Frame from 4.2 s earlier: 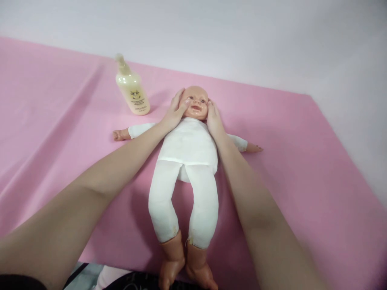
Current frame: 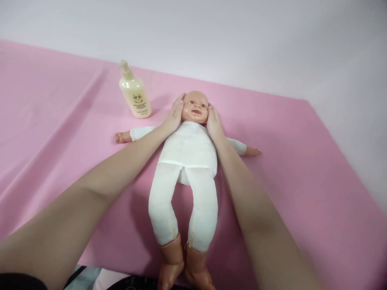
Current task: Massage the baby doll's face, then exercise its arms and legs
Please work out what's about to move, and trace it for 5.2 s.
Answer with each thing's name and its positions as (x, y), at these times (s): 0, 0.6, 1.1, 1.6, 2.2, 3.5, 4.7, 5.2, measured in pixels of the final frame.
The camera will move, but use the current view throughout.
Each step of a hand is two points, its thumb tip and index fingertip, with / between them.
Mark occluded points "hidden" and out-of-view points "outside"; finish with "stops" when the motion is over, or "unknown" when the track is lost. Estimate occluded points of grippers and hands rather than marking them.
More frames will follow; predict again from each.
left hand: (184, 95)/(190, 90) (187, 97)/(190, 91) (186, 95)/(191, 91) (184, 95)/(190, 91) (179, 96)/(186, 90) (189, 101)/(187, 95) (191, 107)/(188, 98) (200, 109)/(192, 95)

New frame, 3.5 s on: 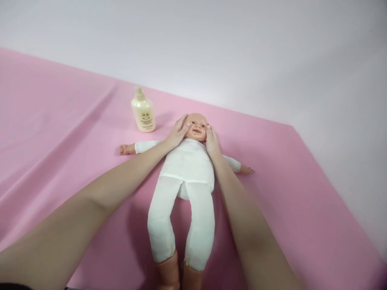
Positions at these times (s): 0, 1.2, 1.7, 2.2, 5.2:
left hand: (190, 120)/(188, 114) (191, 125)/(189, 116) (199, 127)/(192, 114) (191, 126)/(193, 117) (187, 150)/(193, 141)

